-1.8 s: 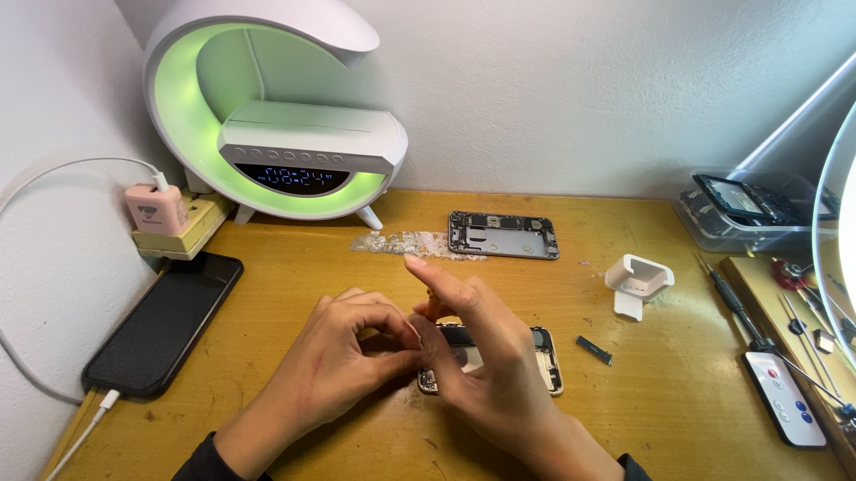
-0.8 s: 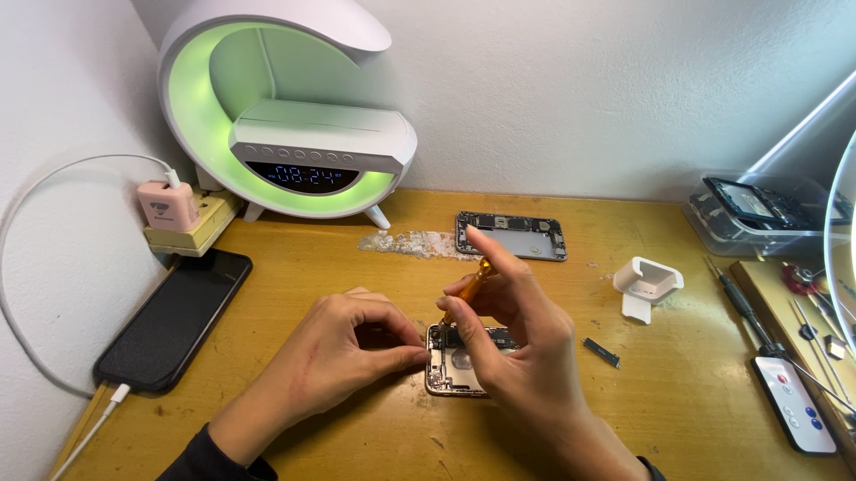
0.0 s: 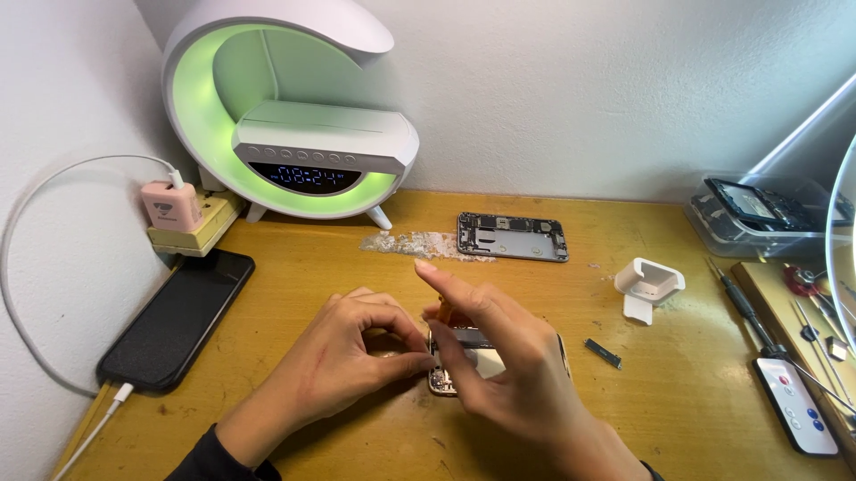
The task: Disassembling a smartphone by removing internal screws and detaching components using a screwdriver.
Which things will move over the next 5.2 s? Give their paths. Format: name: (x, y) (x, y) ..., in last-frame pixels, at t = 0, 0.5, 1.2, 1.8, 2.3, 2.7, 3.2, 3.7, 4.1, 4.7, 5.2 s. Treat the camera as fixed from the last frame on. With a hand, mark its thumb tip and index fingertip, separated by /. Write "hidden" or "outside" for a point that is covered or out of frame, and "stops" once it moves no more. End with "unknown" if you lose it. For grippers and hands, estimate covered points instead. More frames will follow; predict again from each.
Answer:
orange precision screwdriver: (444, 311) (454, 305) (465, 306) (561, 243) (572, 243) (570, 245) (491, 296) (470, 316) (472, 318) (451, 345) (449, 340)
left hand: (437, 361)/(417, 357) (438, 363)/(421, 359) (442, 364)/(423, 361) (470, 321)/(472, 316) (499, 312)/(495, 306) (499, 313)/(492, 308) (464, 364)/(462, 314) (447, 402)/(443, 327) (447, 403)/(446, 328) (447, 402)/(450, 316) (451, 395)/(446, 326)
right hand: (438, 327)/(423, 271) (447, 321)/(444, 253) (458, 313)/(469, 244) (558, 241)/(591, 187) (570, 233)/(601, 185) (565, 238)/(597, 184) (475, 305)/(512, 235) (457, 323)/(477, 265) (453, 326)/(471, 271) (430, 354)/(435, 309) (444, 356)/(434, 303)

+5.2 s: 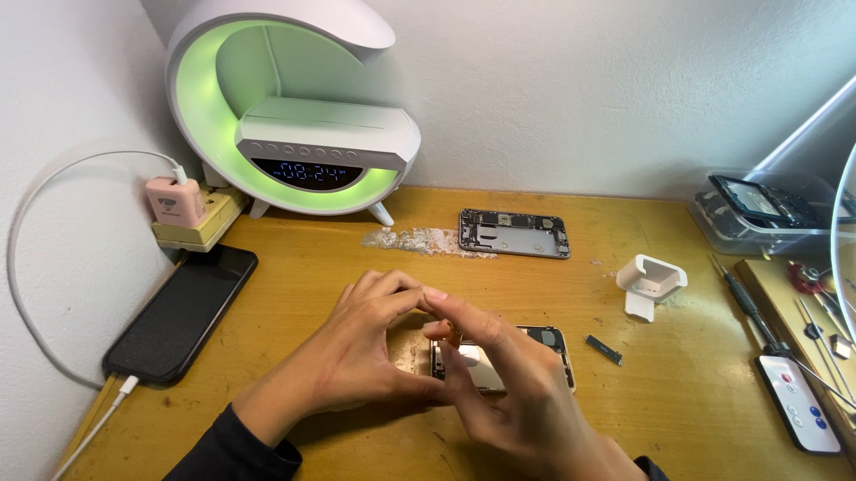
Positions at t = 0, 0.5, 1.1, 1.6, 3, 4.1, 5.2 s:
orange precision screwdriver: (452, 335) (467, 327) (482, 310) (482, 310) (476, 325) (459, 351) (479, 328)
left hand: (454, 391)/(449, 323) (449, 399)/(454, 329) (431, 361)/(425, 354) (427, 361)/(415, 350) (446, 398)/(443, 359) (447, 386)/(439, 360) (454, 393)/(448, 365)
right hand: (447, 352)/(437, 299) (443, 341)/(451, 285) (468, 317)/(503, 246) (471, 311)/(495, 251) (462, 325)/(475, 270) (433, 362)/(444, 316) (462, 341)/(483, 267)

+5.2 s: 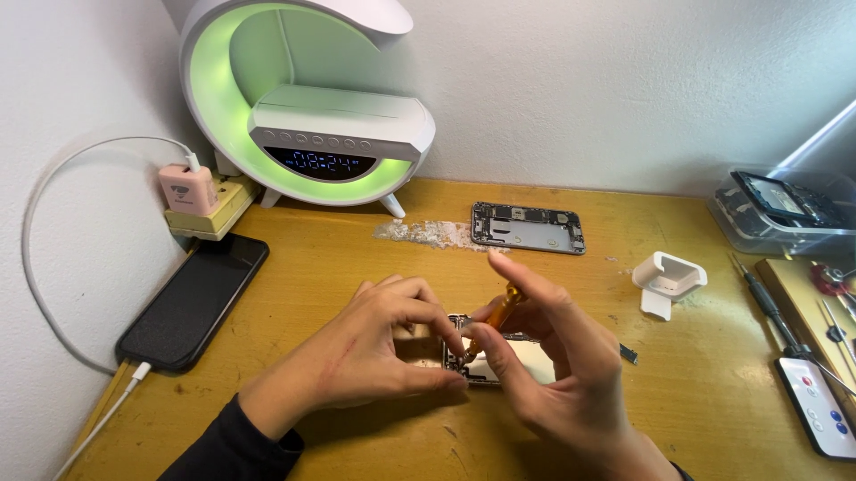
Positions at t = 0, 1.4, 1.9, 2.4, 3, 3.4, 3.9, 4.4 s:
orange precision screwdriver: (494, 322) (513, 299) (516, 298) (516, 298) (526, 290) (696, 224) (746, 280) (715, 275)
opened gold smartphone chassis: (514, 354) (511, 351) (511, 351) (511, 351) (511, 351) (511, 351) (516, 354) (533, 362)
white plastic holder: (669, 281) (669, 281) (669, 281) (669, 281) (669, 281) (669, 281) (673, 282) (648, 277)
left hand: (466, 388)/(460, 359) (459, 357)/(446, 339) (472, 368)/(457, 350) (441, 349)/(431, 339) (439, 366)/(421, 347) (446, 352)/(434, 323) (477, 369)/(460, 319) (486, 354)/(464, 343)
right hand: (475, 335)/(500, 261) (501, 295)/(526, 232) (506, 289)/(527, 233) (506, 289)/(527, 235) (512, 285)/(537, 223) (680, 224)/(671, 198) (674, 293)/(684, 265) (657, 293)/(654, 264)

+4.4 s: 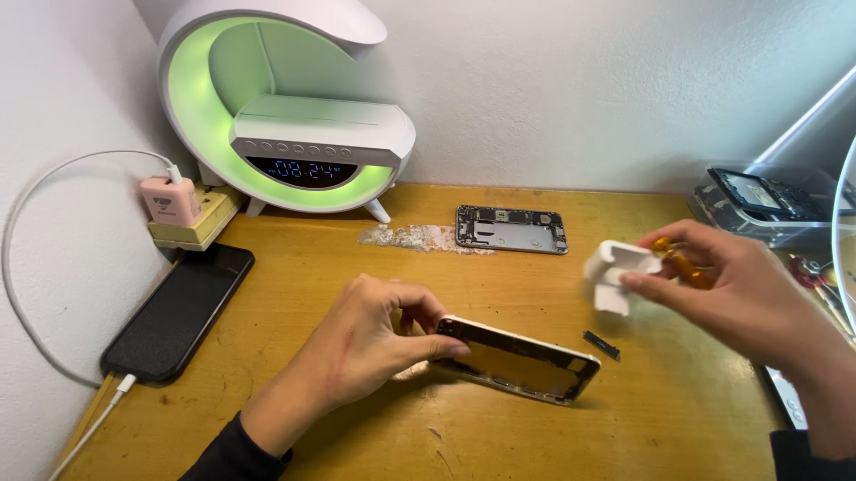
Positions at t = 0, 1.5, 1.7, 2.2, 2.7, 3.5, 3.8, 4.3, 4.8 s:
orange precision screwdriver: (689, 270) (621, 302) (626, 289) (491, 348) (485, 351) (482, 349) (482, 348) (473, 340) (471, 340)
white plastic holder: (621, 274) (471, 322) stops
left hand: (467, 355)/(445, 345) (460, 348)/(448, 332) (458, 344)/(444, 340) (453, 341)/(439, 344) (458, 348)/(436, 344) (461, 346)/(447, 345) (461, 347)/(448, 346) (450, 362)/(460, 344) (452, 359)/(462, 345)
right hand: (635, 290)/(632, 261) (581, 319)/(554, 311) (614, 255)/(574, 282) (481, 344)/(485, 277) (486, 333)/(477, 281) (485, 329)/(477, 278) (482, 329)/(474, 276) (475, 326)/(462, 249) (472, 322)/(456, 269)

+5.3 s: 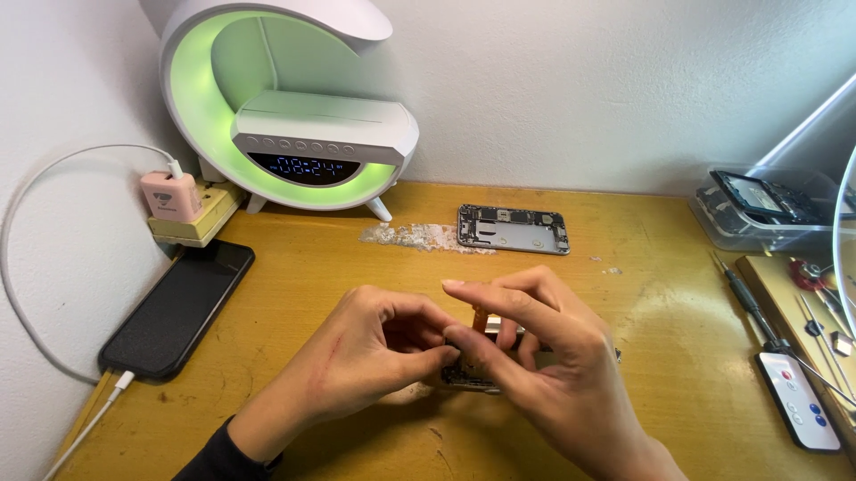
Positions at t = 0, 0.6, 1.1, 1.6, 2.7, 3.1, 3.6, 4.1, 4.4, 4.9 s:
orange precision screwdriver: (477, 334) (478, 342) (480, 339) (481, 345) (487, 345) (482, 346) (483, 344) (498, 331) (505, 326) (518, 332)
left hand: (458, 359)/(463, 350) (460, 356)/(463, 348) (460, 359)/(463, 350) (454, 354)/(463, 349) (451, 337)/(451, 324) (454, 337)/(451, 327) (453, 337)/(455, 329) (458, 366)/(456, 349) (465, 383)/(463, 368) (456, 435)/(447, 416)
right hand: (457, 339)/(452, 286) (477, 327)/(458, 271) (458, 342)/(459, 284) (474, 335)/(467, 281) (484, 325)/(481, 275) (475, 336)/(461, 288) (472, 335)/(463, 281) (502, 322)/(508, 255) (512, 309)/(523, 245) (512, 314)/(506, 260)

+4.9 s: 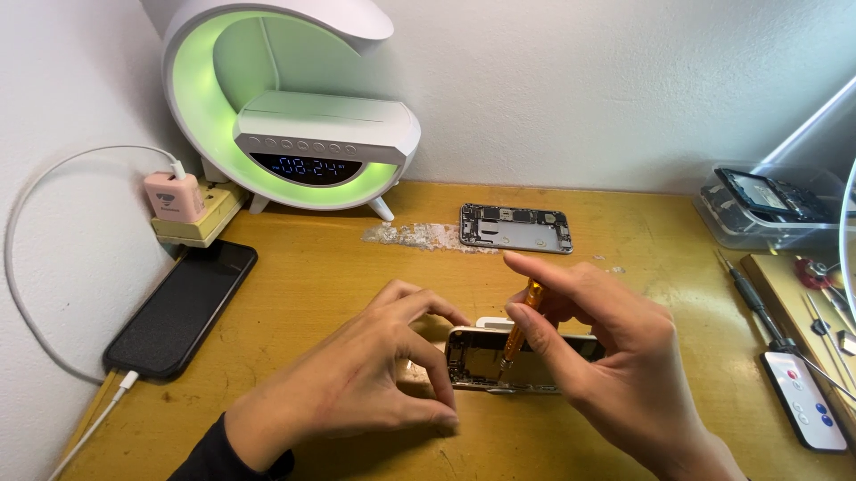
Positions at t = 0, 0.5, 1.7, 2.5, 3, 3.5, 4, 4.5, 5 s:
orange precision screwdriver: (519, 331) (517, 335) (513, 341) (514, 343) (509, 346) (503, 347) stops
left hand: (458, 434)/(449, 416) (455, 430)/(448, 411) (459, 353)/(440, 331) (453, 353)/(450, 322) (453, 351)/(484, 334) (444, 349)/(480, 333) (442, 350)/(474, 335) stops
right hand: (514, 314)/(507, 259) (507, 322)/(498, 265) (504, 324)/(492, 274) (504, 327)/(491, 275) (497, 335)/(484, 282) (496, 338)/(477, 281) (486, 341)/(478, 292) (494, 336)/(476, 284) (500, 332)/(476, 275)

